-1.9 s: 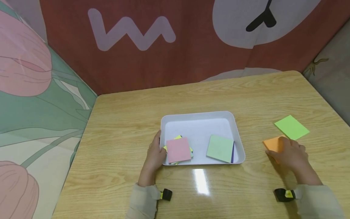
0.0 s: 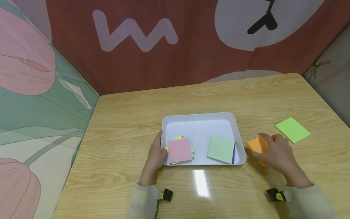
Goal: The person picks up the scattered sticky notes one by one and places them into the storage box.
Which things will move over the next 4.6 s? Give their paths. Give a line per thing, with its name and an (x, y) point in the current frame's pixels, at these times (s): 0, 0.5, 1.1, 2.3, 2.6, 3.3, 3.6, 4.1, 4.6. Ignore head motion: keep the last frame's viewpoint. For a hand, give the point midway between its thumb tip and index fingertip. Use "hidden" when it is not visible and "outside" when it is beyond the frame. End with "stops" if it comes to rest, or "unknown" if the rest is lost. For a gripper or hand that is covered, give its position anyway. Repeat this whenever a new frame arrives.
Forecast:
orange sticky note pad: (261, 149) (256, 147) (251, 147) (238, 146) (236, 146) (230, 147) (228, 146) (224, 146) (222, 147)
right hand: (258, 145) (253, 143) (250, 142) (236, 145) (234, 145) (228, 146) (226, 145) (222, 145) (219, 146)

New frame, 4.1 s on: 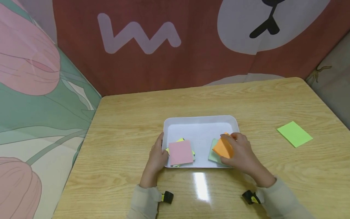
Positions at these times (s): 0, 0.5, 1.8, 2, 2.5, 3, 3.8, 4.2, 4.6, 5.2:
right hand: (223, 148) (221, 149) (219, 150) (218, 151) (220, 148) (227, 143) (235, 142) (237, 142) (242, 140) (250, 139)

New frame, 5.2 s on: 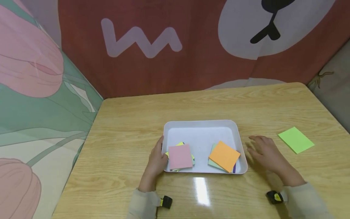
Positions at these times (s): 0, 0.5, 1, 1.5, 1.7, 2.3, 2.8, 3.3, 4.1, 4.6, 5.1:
neon green sticky note pad: (296, 140) (296, 140) (296, 140) (296, 140) (296, 140) (295, 138) (294, 138) (293, 139) (291, 141) (288, 139) (282, 138)
right hand: (251, 144) (261, 140) (271, 138) (277, 139) (278, 140) (284, 141) (289, 139) (292, 137) (295, 136) (294, 134) (287, 134)

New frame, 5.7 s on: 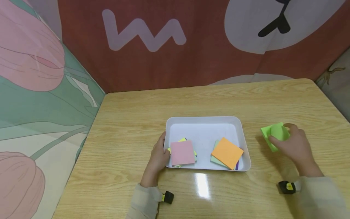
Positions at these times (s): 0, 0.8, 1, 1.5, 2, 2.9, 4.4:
neon green sticky note pad: (276, 136) (262, 136) (260, 136) (250, 138) (243, 139) (229, 145) (226, 153)
right hand: (280, 131) (267, 131) (264, 131) (254, 133) (247, 136) (231, 144) (225, 151)

